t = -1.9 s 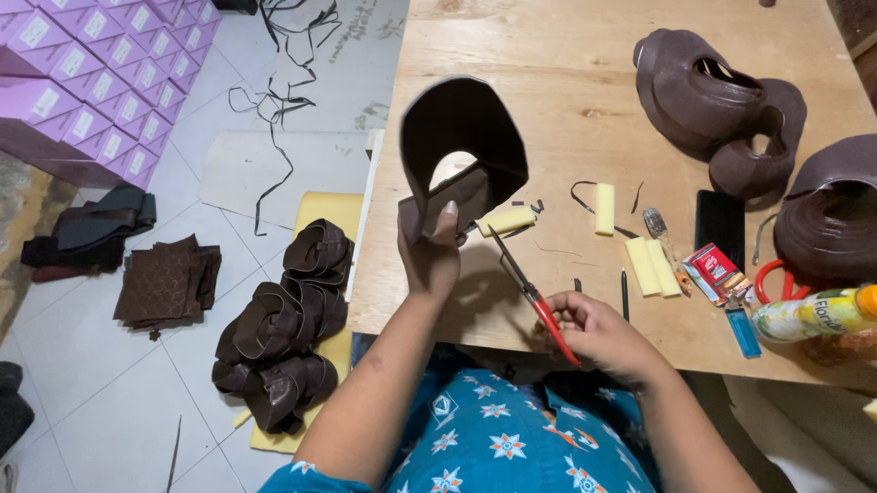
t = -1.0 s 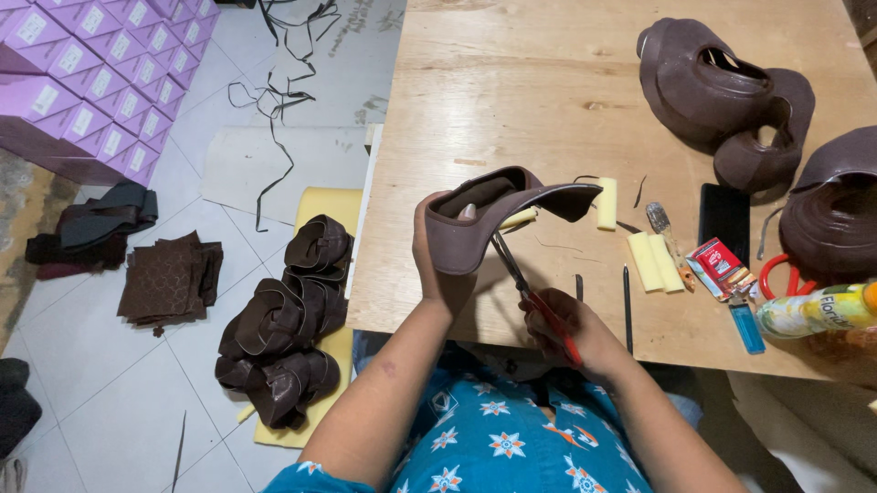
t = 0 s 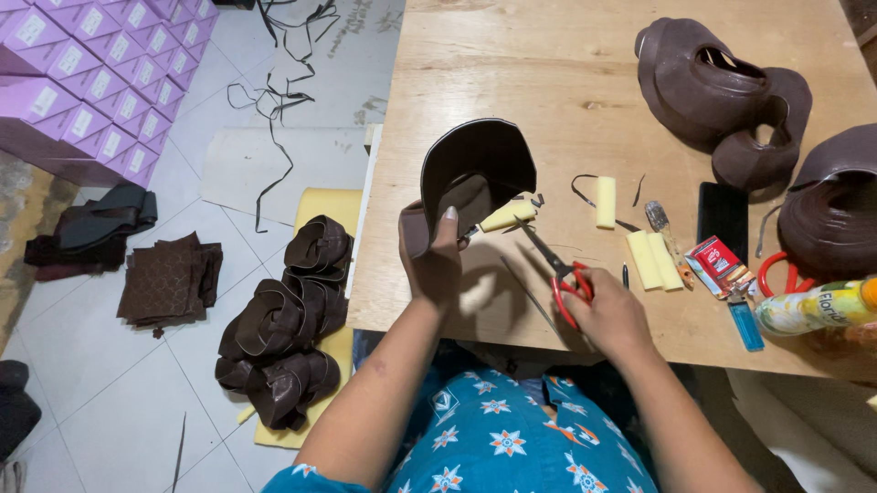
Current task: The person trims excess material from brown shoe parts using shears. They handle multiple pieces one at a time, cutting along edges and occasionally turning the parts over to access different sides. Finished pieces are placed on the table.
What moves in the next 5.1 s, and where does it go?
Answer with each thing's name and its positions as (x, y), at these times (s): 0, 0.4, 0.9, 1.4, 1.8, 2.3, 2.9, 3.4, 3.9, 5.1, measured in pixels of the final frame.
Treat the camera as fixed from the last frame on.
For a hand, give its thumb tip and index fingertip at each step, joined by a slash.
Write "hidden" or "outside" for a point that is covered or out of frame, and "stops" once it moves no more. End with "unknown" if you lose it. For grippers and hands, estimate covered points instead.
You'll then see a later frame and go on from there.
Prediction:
brown leather shoe upper: (469, 181) (504, 208) (553, 239) (565, 234) (566, 265) (554, 290) (533, 254) (569, 234) (569, 249) (560, 327)
red-handled shears: (562, 271) (584, 266) (625, 288) stops
left hand: (451, 213)/(441, 203) (478, 230)/(461, 216) (505, 253)/(488, 232) (518, 266)/(500, 244) (528, 267)/(509, 244) (513, 255)/(507, 249) (511, 265)/(507, 248) (512, 264)/(509, 258) (515, 272)/(510, 259) (511, 259)/(517, 244)
right hand: (564, 296)/(582, 279) (585, 286)/(609, 280) (525, 285)/(530, 268) (535, 282)/(541, 264) (544, 280)/(548, 258) (527, 305)/(531, 273) (540, 267)/(534, 271) (542, 263)/(540, 256) (544, 277)/(544, 265) (585, 253)/(580, 244)

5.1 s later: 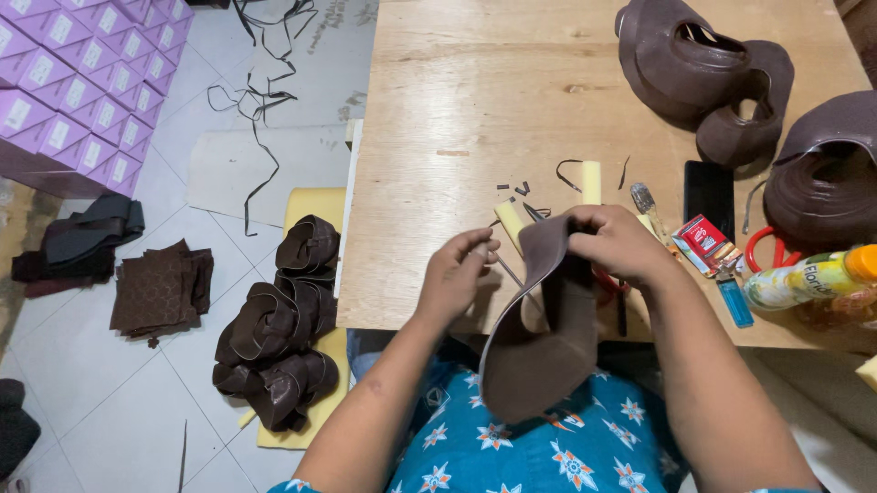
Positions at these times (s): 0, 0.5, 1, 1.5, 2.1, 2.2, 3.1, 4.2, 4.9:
brown leather shoe upper: (544, 315) (503, 341) (505, 352) (508, 348) (518, 348) (520, 346) (516, 341) (528, 220) (521, 219)
left hand: (488, 248)/(495, 233) (474, 270)/(487, 269) (489, 276)/(482, 277) (483, 257)/(479, 261) (492, 277)/(486, 269) (483, 278)/(482, 275) (469, 268)/(473, 268) (483, 224)/(501, 202) (503, 261)/(534, 274)
right hand: (565, 238)/(560, 229) (532, 285)/(521, 266) (495, 286)/(501, 274) (499, 269)/(504, 252) (510, 281)/(518, 272) (516, 283)/(520, 272) (524, 274)/(521, 266) (593, 229)/(563, 210) (567, 302)/(551, 305)

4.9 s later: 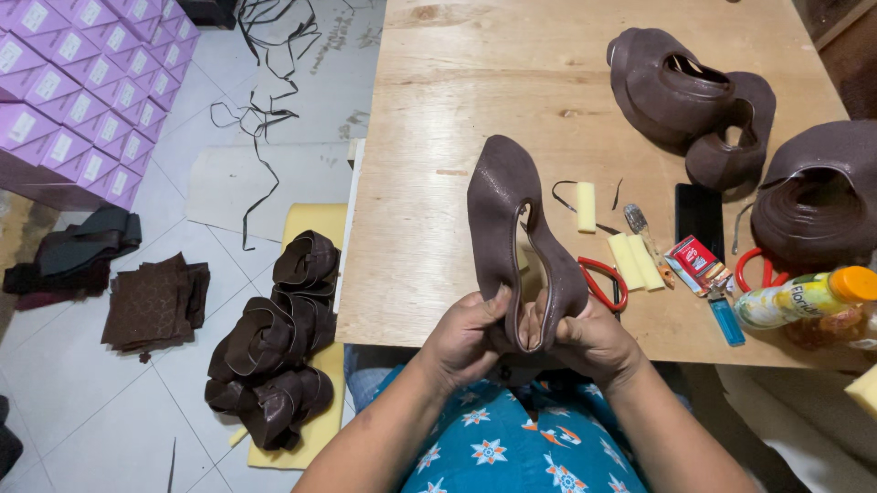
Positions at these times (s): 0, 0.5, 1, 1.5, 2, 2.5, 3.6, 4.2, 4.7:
brown leather shoe upper: (518, 244) (511, 261) (503, 254) (504, 218) (502, 182) (549, 263) (454, 368) (454, 352) (488, 386)
left hand: (501, 283)/(531, 296) (491, 281)/(521, 275) (514, 277)/(510, 244) (511, 277)/(517, 273) (457, 251)/(483, 241) (422, 253)/(445, 263) (470, 278)/(480, 274) (477, 285)/(488, 297) (486, 289)/(483, 286)
right hand: (563, 325)/(548, 327) (580, 295)/(555, 290) (566, 267)/(539, 266) (550, 281)/(548, 262) (557, 295)/(556, 276) (633, 235)/(616, 226) (492, 297)/(497, 281) (498, 296)/(507, 283) (493, 298)/(502, 289)

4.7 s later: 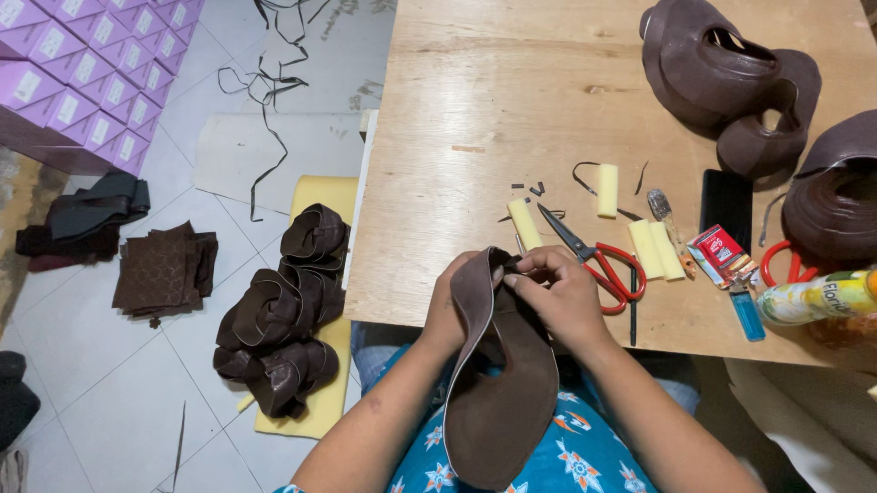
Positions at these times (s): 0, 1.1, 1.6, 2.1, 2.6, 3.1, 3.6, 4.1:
brown leather shoe upper: (500, 367) (478, 343) (499, 307) (527, 250) (543, 252) (556, 249) (564, 247) (418, 168)
left hand: (503, 271)/(499, 267) (505, 281)/(509, 282) (485, 265)/(503, 259) (512, 267)/(515, 247) (515, 266)/(515, 249) (509, 281)/(494, 269) (509, 284)/(497, 252) (382, 234)/(378, 226)
right hand: (510, 280)/(519, 270) (522, 286)/(524, 271) (523, 279)/(523, 273) (531, 266)/(516, 269) (534, 261)/(523, 257) (540, 268)/(533, 260) (531, 271)/(527, 262) (522, 272)/(521, 249)

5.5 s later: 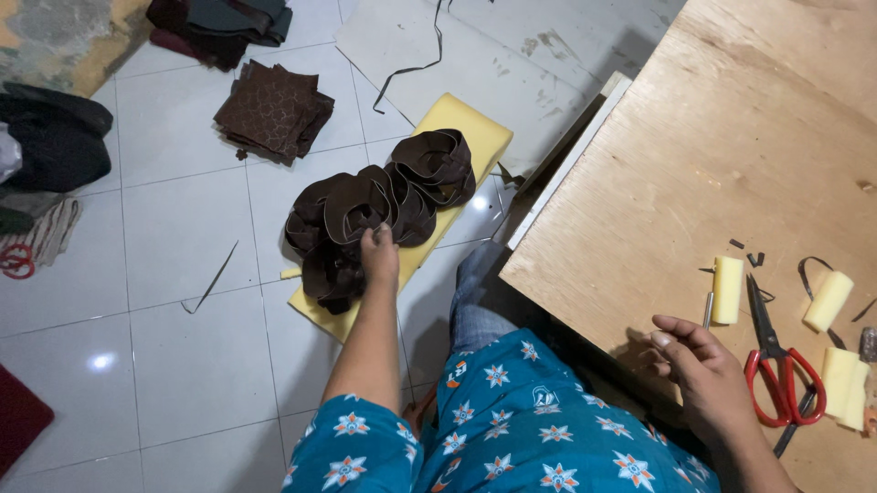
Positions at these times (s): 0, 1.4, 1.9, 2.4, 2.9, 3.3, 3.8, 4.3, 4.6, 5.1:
brown leather shoe upper: (356, 205) hidden (367, 211) (367, 211) (359, 210) (358, 219) (352, 218) (553, 190) (722, 262) (612, 236)
left hand: (383, 212)/(367, 215) (727, 298)/(711, 294) (713, 294)/(703, 289) (710, 263)/(708, 267) (412, 232)/(380, 211) (417, 246)/(386, 210) (385, 237)/(377, 234) (590, 286)/(606, 270) (781, 373)/(811, 345) (777, 367)/(780, 342)
right hand: (662, 337)/(656, 322) outside outside (692, 320)/(711, 303) (672, 372)/(693, 358) (681, 372)/(695, 355) (703, 365)/(717, 352) (709, 382)/(741, 338) (799, 391)/(822, 368) (848, 406)/(861, 387)

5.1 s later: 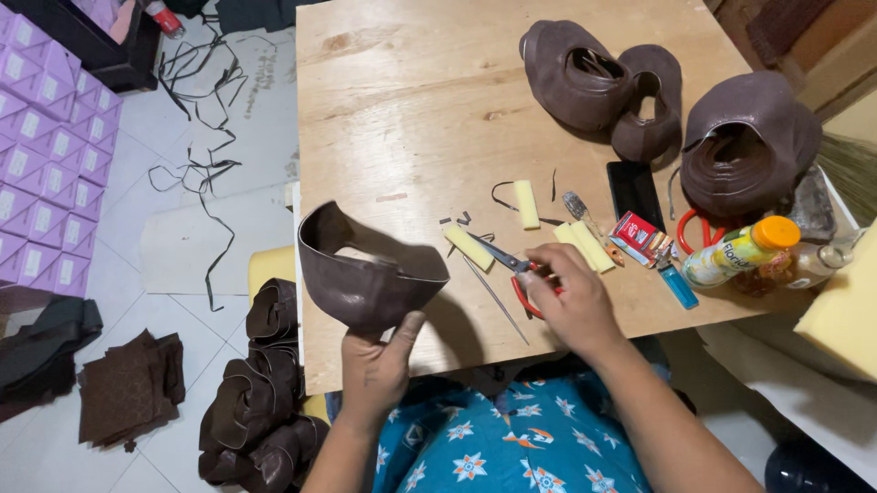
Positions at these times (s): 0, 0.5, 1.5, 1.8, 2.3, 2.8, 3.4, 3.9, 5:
brown leather shoe upper: (363, 278) (391, 279) (404, 283) (405, 283) (402, 279) (408, 279) (402, 266) (405, 267) (411, 272)
red-handled shears: (523, 271) (525, 267) (486, 341) stops
left hand: (421, 319)/(419, 296) (385, 289)/(385, 266) (399, 295)/(397, 272) (402, 295)/(397, 269) (404, 299)/(400, 267) (405, 302)/(400, 270) (410, 295)/(395, 263) (412, 298)/(402, 265) (403, 299)/(396, 267)
right hand: (527, 281)/(531, 259) (546, 291)/(549, 268) (489, 359)/(474, 356) (491, 356)/(477, 358) (494, 362)/(478, 364) (499, 361)/(480, 367) (494, 366)/(478, 362) (492, 359)/(476, 363) (492, 363)/(480, 370)

